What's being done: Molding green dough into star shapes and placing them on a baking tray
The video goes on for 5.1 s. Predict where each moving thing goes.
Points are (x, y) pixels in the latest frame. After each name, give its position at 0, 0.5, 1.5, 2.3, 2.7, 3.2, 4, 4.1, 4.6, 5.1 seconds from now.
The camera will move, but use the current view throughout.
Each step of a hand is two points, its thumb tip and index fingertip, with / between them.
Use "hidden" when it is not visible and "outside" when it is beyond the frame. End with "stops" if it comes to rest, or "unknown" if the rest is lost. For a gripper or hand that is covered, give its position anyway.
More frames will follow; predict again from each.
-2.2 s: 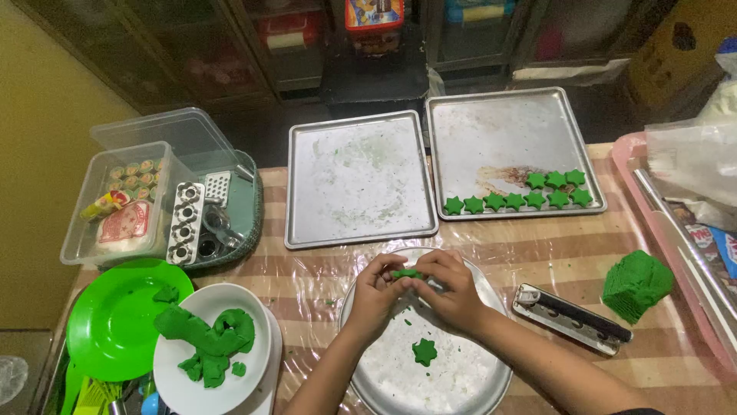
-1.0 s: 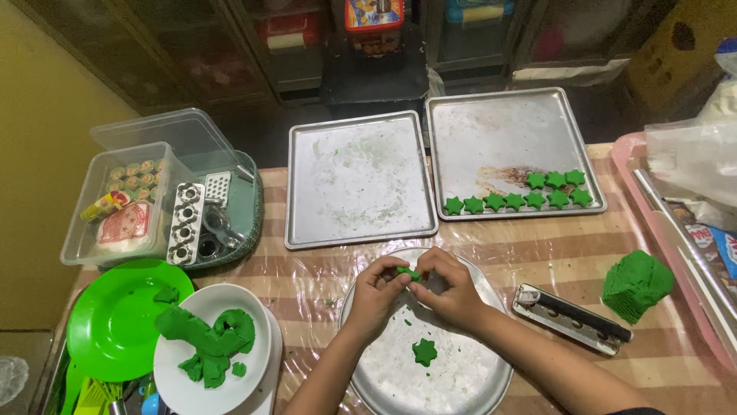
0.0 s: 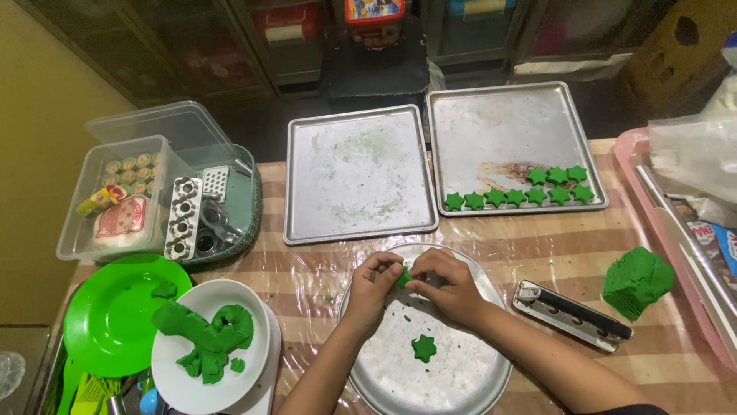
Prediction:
green dough star: (403, 277) (403, 274) (403, 269) (402, 268) (404, 268) (404, 269) (409, 266) (413, 264) (416, 266) (416, 269)
right hand: (405, 283)/(409, 276) (403, 281)/(405, 277) (413, 273)/(413, 266) (414, 271)/(412, 265) (414, 271)/(413, 266) (412, 274)/(412, 266) (412, 272)/(411, 270) (418, 266)/(413, 263) (419, 270)/(418, 263) (421, 270)/(413, 259)

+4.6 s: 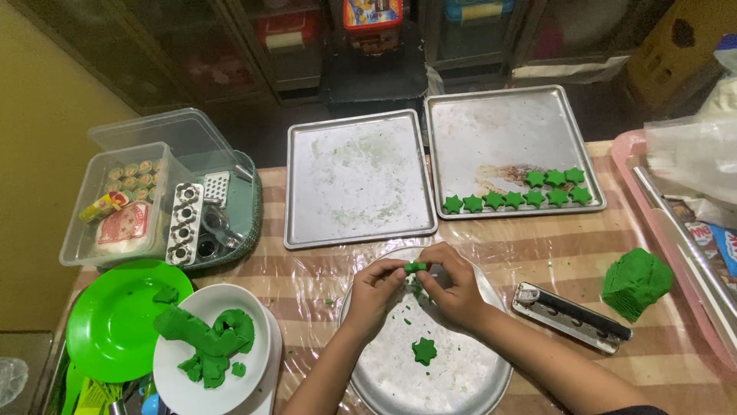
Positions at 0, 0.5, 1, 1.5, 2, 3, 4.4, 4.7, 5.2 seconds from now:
left hand: (406, 268)/(410, 262) (406, 268)/(411, 269) (404, 269)/(409, 275) (405, 271)/(408, 279) (408, 274)/(410, 279) (413, 274)/(412, 261) stops

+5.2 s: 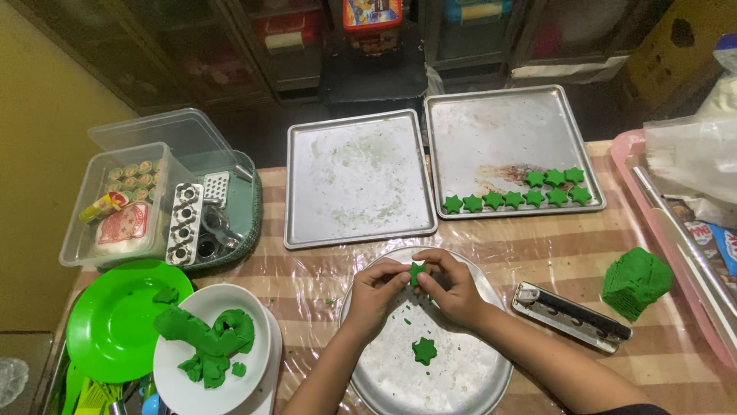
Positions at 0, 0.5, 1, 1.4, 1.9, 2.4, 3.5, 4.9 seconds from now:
green dough star: (417, 273) (417, 273) (412, 267) (403, 263) (401, 277) (399, 276) (399, 271) (411, 280)
left hand: (414, 273)/(414, 265) (411, 273)/(412, 266) (420, 276)/(413, 254) (400, 268)/(402, 259) (398, 265)/(407, 258) (396, 264)/(405, 261) (397, 265)/(398, 258) (392, 266)/(400, 262)
right hand: (418, 277)/(410, 259) (424, 271)/(418, 254) (411, 271)/(420, 256) (433, 254)/(419, 268) (408, 282)/(409, 277) (416, 270)/(410, 269) (411, 270)/(410, 273) (418, 275)/(414, 256)

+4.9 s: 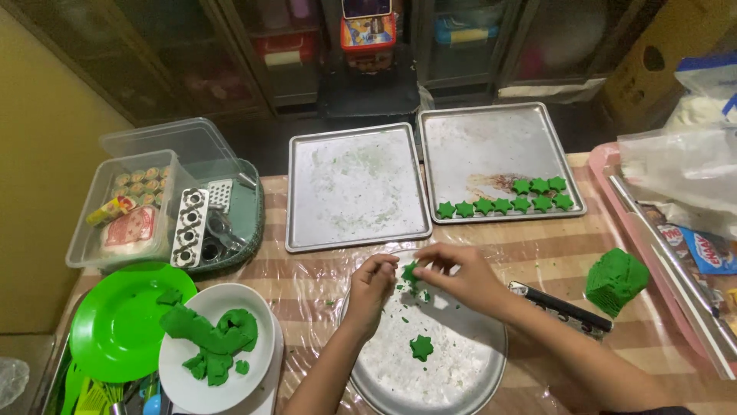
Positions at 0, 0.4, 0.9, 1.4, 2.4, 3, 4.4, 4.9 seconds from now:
green dough star: (410, 273) (507, 177) (501, 187) stops
green dough star: (421, 347) (421, 347) (421, 347) (421, 347) (422, 342) (411, 300) (402, 267) (400, 266)
right hand: (415, 273)/(411, 255) (508, 171)/(511, 160) (512, 176)/(510, 177) (501, 192)/(498, 183) (419, 361)/(413, 363) (411, 309)/(409, 282) (412, 267)/(408, 270) (409, 272)/(410, 271)

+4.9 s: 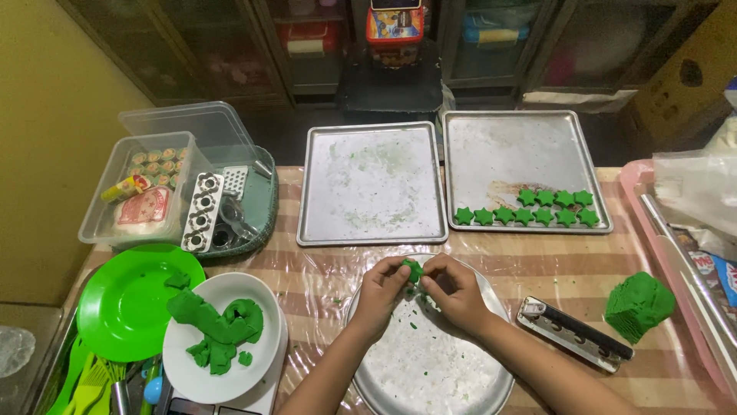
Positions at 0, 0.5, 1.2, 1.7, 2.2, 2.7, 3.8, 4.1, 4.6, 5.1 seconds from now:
right hand: (421, 277)/(422, 276) (425, 273)/(423, 277) (437, 263)/(428, 269) (428, 270)/(422, 266) (421, 273)/(417, 271) (431, 265)/(426, 270) (421, 274)/(420, 268) (416, 280)/(417, 273) stops

